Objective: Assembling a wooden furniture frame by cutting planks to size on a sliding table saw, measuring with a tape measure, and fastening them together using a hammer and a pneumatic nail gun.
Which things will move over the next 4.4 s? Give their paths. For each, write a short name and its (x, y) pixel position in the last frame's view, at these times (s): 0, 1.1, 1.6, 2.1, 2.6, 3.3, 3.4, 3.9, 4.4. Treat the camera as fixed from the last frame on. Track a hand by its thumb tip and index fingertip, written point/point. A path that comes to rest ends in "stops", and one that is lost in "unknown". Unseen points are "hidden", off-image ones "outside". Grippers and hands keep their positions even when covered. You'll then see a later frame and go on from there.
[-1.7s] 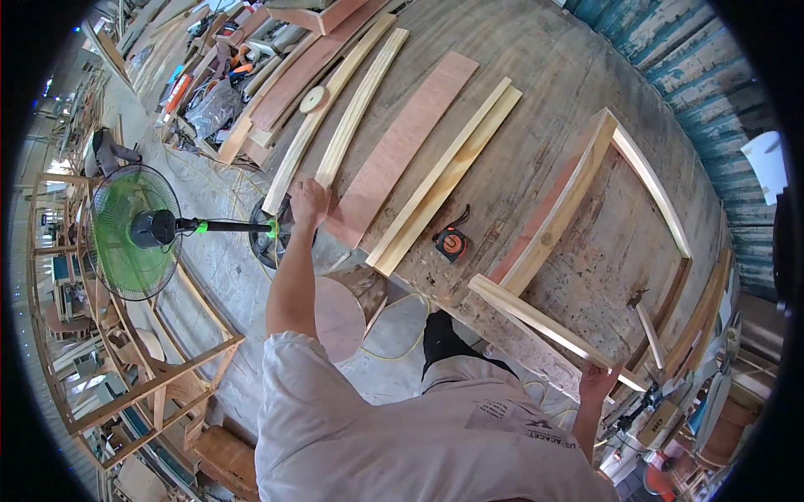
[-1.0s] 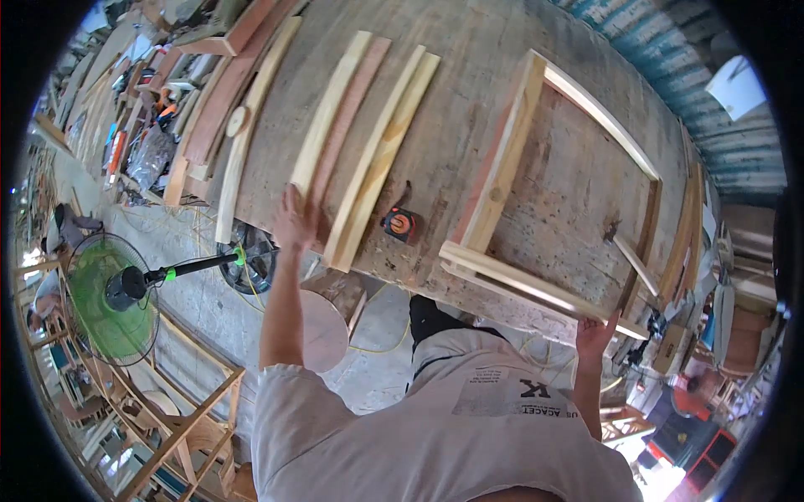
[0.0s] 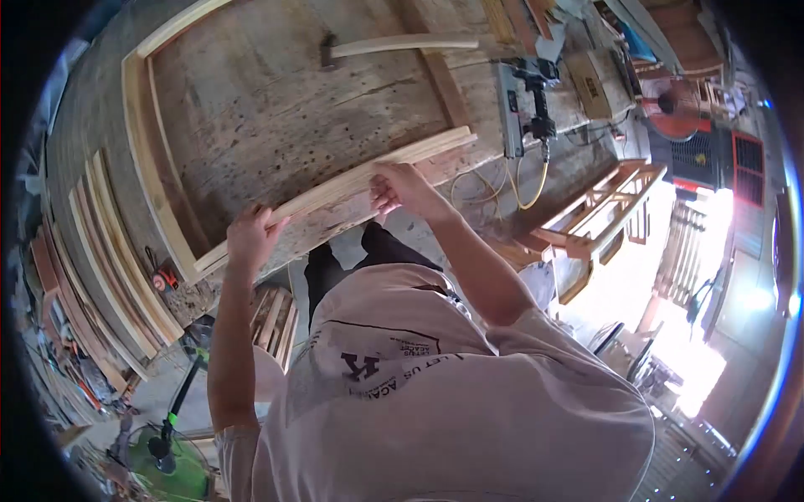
pale pine plank: (337, 190) (333, 187) (330, 173) (91, 259) (95, 252) (103, 269) (102, 269) (103, 264) (111, 239)
left hand: (288, 218)/(270, 215) (288, 221)/(267, 219) (300, 221)/(280, 226) (118, 302)/(108, 304) (132, 311)/(119, 321) (166, 359)/(170, 358) (164, 361)/(169, 360) (165, 362)/(170, 362) (179, 349)/(186, 352)
right hand: (376, 164)/(374, 185) (390, 164)/(389, 179) (380, 149)/(366, 154) (212, 200)/(215, 201) (104, 194)/(109, 188) (76, 187)/(78, 183) (76, 187)/(78, 187) (79, 182)/(79, 187) (91, 158)/(91, 159)

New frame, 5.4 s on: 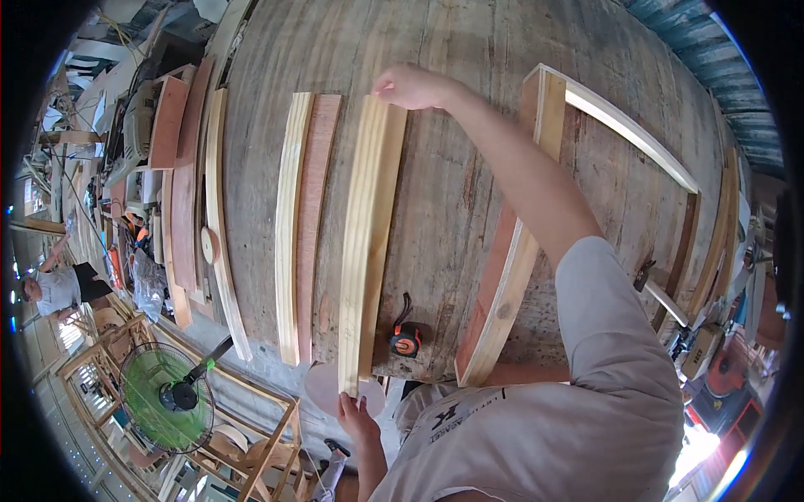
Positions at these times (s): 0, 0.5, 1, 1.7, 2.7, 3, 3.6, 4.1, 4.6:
pale pine plank: (357, 238) (377, 237) (372, 251) (493, 383) (552, 466) (519, 497) outside outside outside
left hand: (342, 394)/(347, 393) (352, 381)/(352, 375) (342, 375)/(347, 366) (301, 354)/(295, 334) (628, 412)/(627, 406) (586, 466)/(589, 461) outside outside outside
right hand: (382, 95)/(378, 96) (404, 106)/(398, 103) (419, 107)/(411, 98) (576, 401)/(577, 387) (503, 501)/(505, 496) outside outside outside outside

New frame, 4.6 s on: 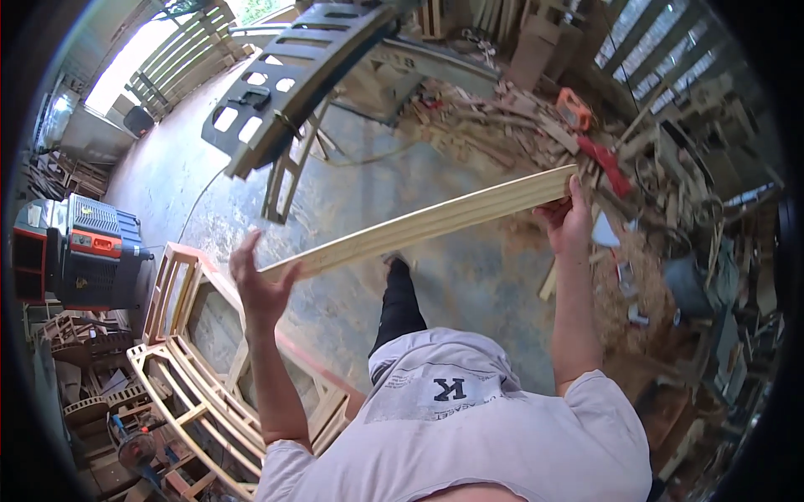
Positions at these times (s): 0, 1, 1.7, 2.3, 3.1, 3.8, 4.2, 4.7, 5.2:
pale pine plank: (421, 225) (327, 39) (336, 31) (347, 43) (353, 46) (364, 47) stops
left hand: (297, 262)/(261, 235) (321, 48)/(309, 55) (317, 67)/(313, 70) (324, 62)/(320, 69) (328, 67)/(325, 77) (337, 72)/(334, 81) (333, 71)/(330, 81) stops
right hand: (579, 178)/(559, 178) outside outside (358, 28)/(361, 27) (366, 26)/(368, 26) (376, 27)/(378, 26) (373, 27)/(374, 26) stops

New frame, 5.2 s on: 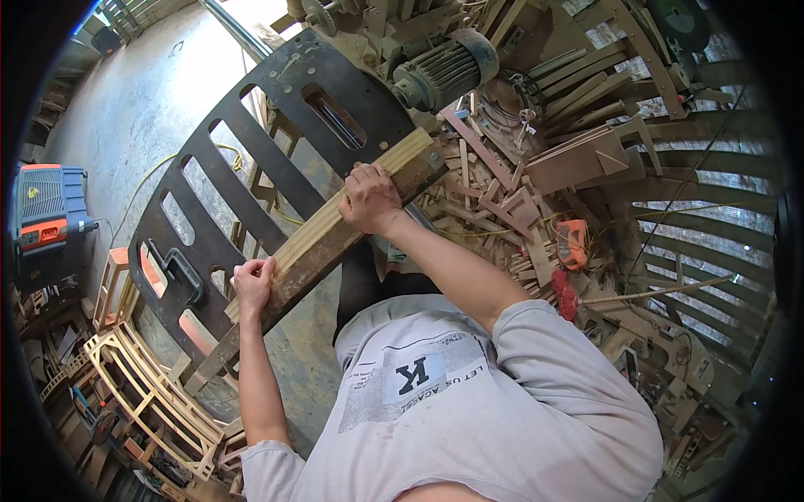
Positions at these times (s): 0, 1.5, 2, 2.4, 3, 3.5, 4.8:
pale pine plank: (322, 221) (224, 400) (293, 480) outside outside outside outside
left hand: (271, 260)/(267, 266) (298, 444)/(317, 437) (348, 487)/(360, 479) outside/(354, 501) outside outside outside
right hand: (348, 196)/(353, 188) outside (208, 410)/(206, 406) outside outside outside outside

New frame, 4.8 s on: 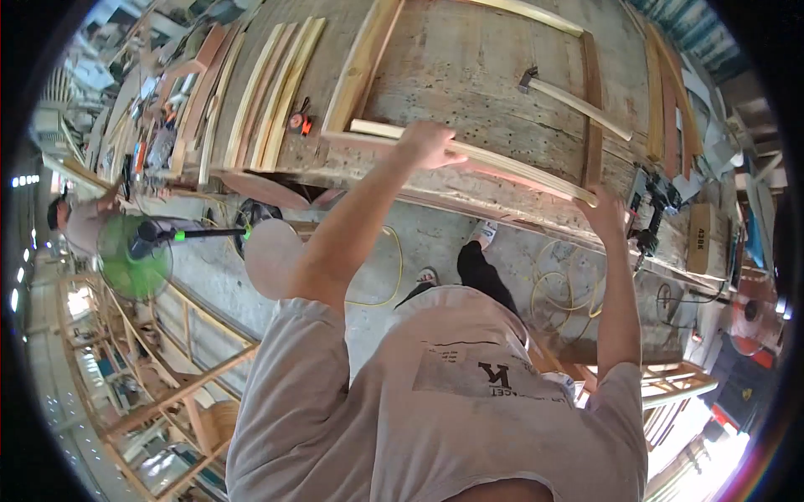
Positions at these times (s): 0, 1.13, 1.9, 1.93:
pale pine plank: (480, 156) (471, 168) (451, 160) (452, 159)
wooden-handled hammer: (577, 105) (577, 105) (474, 78) (457, 72)
left hand: (464, 162)/(441, 146) (422, 165)/(409, 150) (439, 169)/(431, 158) (439, 169)/(432, 158)
right hand: (577, 202)/(588, 189) (511, 188)/(529, 177) (478, 93)/(486, 90) (456, 91)/(463, 83)

